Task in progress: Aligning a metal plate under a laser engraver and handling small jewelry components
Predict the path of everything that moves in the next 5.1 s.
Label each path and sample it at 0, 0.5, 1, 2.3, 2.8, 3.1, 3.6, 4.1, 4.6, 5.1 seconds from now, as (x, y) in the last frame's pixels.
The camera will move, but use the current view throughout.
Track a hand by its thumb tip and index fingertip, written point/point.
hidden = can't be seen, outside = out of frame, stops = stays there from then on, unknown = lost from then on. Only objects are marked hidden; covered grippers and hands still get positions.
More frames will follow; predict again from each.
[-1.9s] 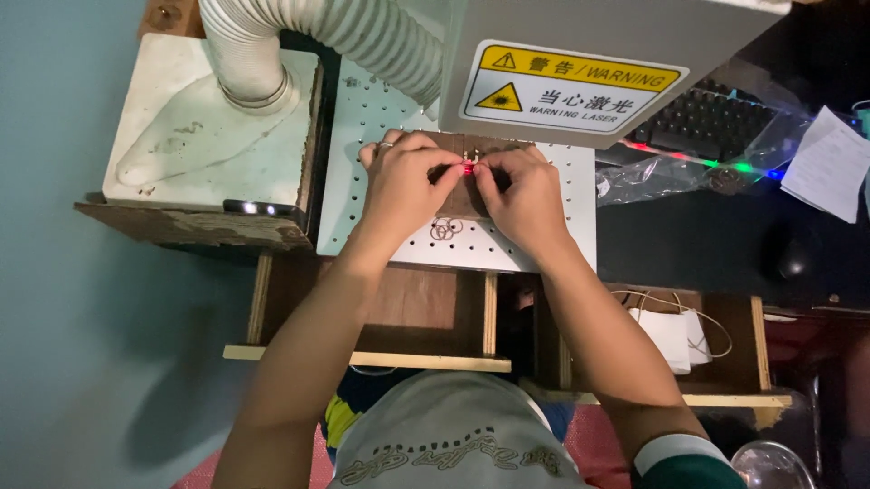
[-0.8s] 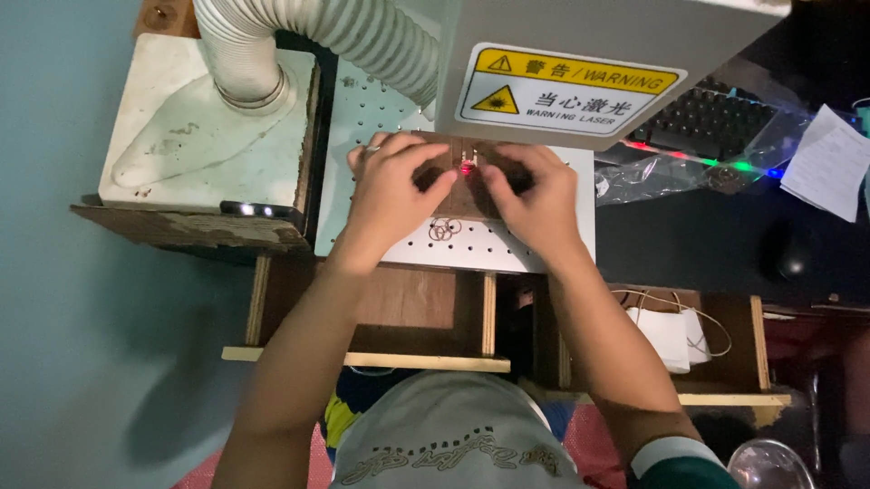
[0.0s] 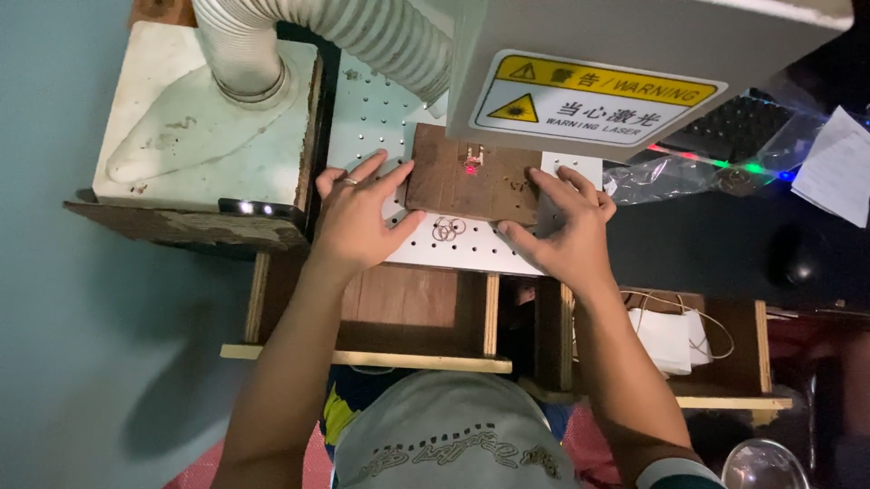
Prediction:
small metal ring: hidden hidden hidden hidden hidden hidden hidden (477, 226) (471, 167) (473, 165)
left hand: (420, 214)/(409, 167) (420, 216)/(409, 168) (419, 215)/(408, 169) (421, 219)/(405, 167) (420, 219)/(407, 168) (420, 219)/(407, 170) (421, 216)/(408, 171) (412, 208)/(407, 174) (460, 177)/(463, 165) (462, 171)/(461, 150)
right hand: (503, 229)/(532, 175) (500, 229)/(531, 177) (501, 232)/(530, 177) (503, 232)/(535, 178) (491, 175)/(500, 148) (485, 162)/(478, 157) (480, 216)/(476, 212) (482, 223)/(479, 221) (484, 169)/(482, 166) (485, 173)/(485, 160)

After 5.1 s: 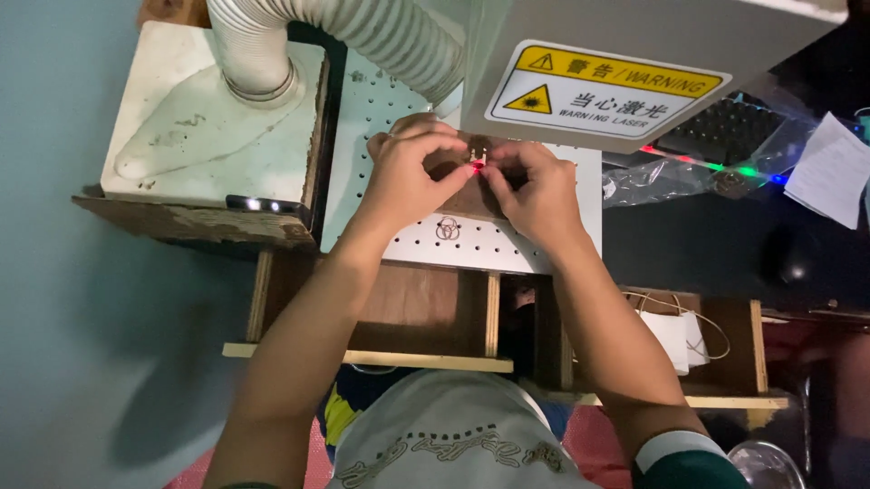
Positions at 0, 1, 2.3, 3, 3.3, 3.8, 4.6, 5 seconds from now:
left hand: (466, 170)/(465, 150) (467, 166)/(470, 164) (425, 214)/(414, 161) (425, 214)/(415, 162) (426, 212)/(414, 160) (426, 214)/(414, 160) stops
right hand: (489, 172)/(489, 159) (487, 167)/(479, 158) (510, 232)/(526, 181) (509, 231)/(526, 182) (507, 231)/(526, 182) (509, 233)/(527, 183) (506, 237)/(531, 181) (520, 201)/(543, 158)

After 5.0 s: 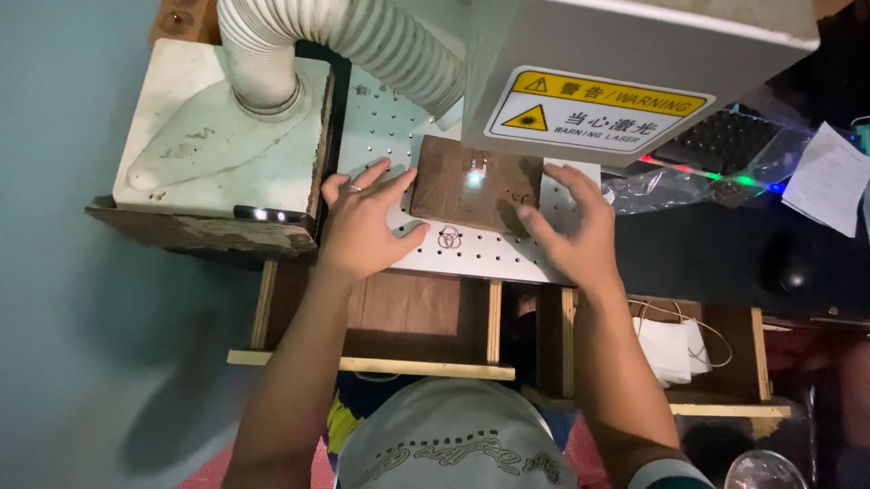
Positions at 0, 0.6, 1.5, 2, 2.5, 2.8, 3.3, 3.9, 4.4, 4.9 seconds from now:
small metal ring: hidden hidden (461, 242) (487, 235) (479, 203) (480, 175) (476, 174) (476, 176) (476, 176) (492, 177)
left hand: (424, 227)/(412, 172) (425, 226)/(414, 174) (418, 226)/(417, 177) (481, 233)/(488, 227) (470, 210)/(471, 205) (459, 191)/(460, 186) (467, 178)/(468, 173) (467, 177)/(466, 175) (464, 176)/(465, 175) (492, 181)/(490, 175)
right hand: (520, 210)/(542, 169) (511, 146)/(516, 134) (467, 243)/(464, 244) (492, 223)/(489, 224) (486, 209)/(485, 201) (494, 178)/(493, 172) (488, 180)/(485, 172) (485, 180)/(481, 173) (484, 184)/(484, 175) (495, 179)/(497, 171)

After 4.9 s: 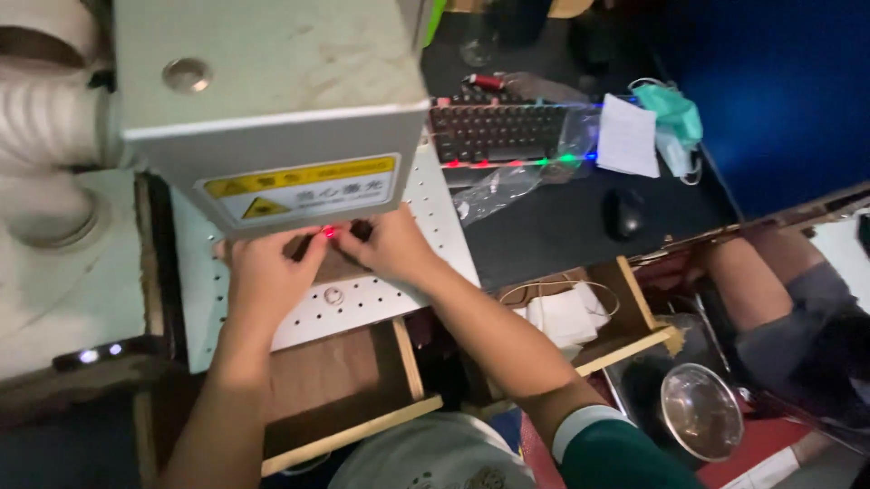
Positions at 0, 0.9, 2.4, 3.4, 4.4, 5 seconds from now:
left hand: (327, 237)/(324, 232) (295, 272)/(273, 243) (289, 288)/(256, 242) (292, 289)/(254, 242) (289, 292)/(279, 255) (289, 293)/(280, 260)
right hand: (336, 231)/(335, 223) (373, 246)/(378, 212) (368, 281)/(373, 226) (368, 286)/(373, 227) (330, 214)/(333, 207) (327, 309)/(329, 302)

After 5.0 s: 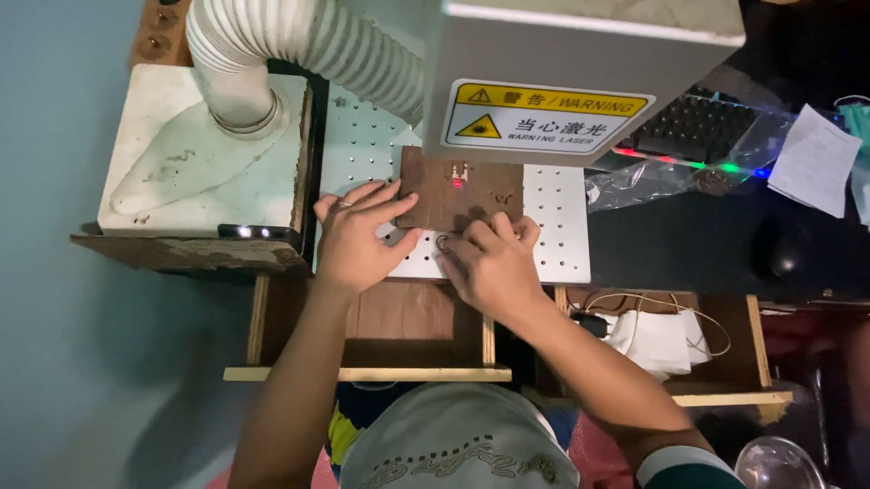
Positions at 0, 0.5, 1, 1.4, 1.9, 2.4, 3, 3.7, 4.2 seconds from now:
small metal ring: (444, 242) (464, 237) (471, 248) (465, 220) (460, 180) stops
left hand: (416, 230)/(417, 197) (413, 227)/(412, 197) (466, 240)/(470, 242) (457, 217)/(455, 221) (443, 186)/(440, 174) (449, 183)/(448, 180) (420, 221)/(402, 171) (419, 231)/(400, 177) (419, 231)/(400, 178)
right hand: (445, 255)/(448, 249) (475, 236)/(472, 237) (472, 238)/(464, 246) (463, 224)/(465, 230) (475, 188)/(493, 189) (468, 184)/(471, 185) (501, 217)/(516, 173) (494, 243)/(511, 185) (496, 242)/(511, 186)

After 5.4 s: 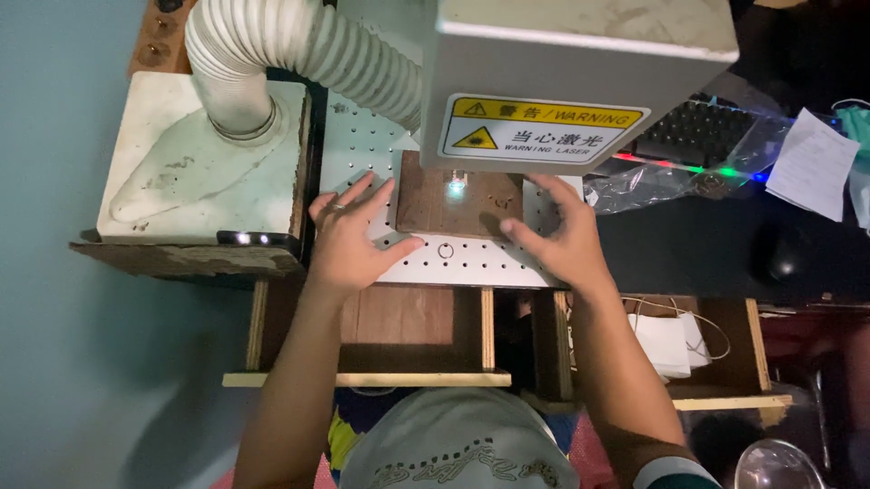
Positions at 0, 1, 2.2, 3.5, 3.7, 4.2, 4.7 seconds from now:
small metal ring: (446, 251) (452, 258) (457, 186) stops
left hand: (419, 245)/(390, 181) (447, 265)/(452, 263) (449, 188)/(449, 186) (432, 240)/(401, 175) (420, 236)/(398, 181) stops
right hand: (506, 227)/(527, 181) (493, 184)/(489, 178) (470, 189)/(468, 182) (495, 231)/(524, 183) (491, 246)/(509, 194) stops

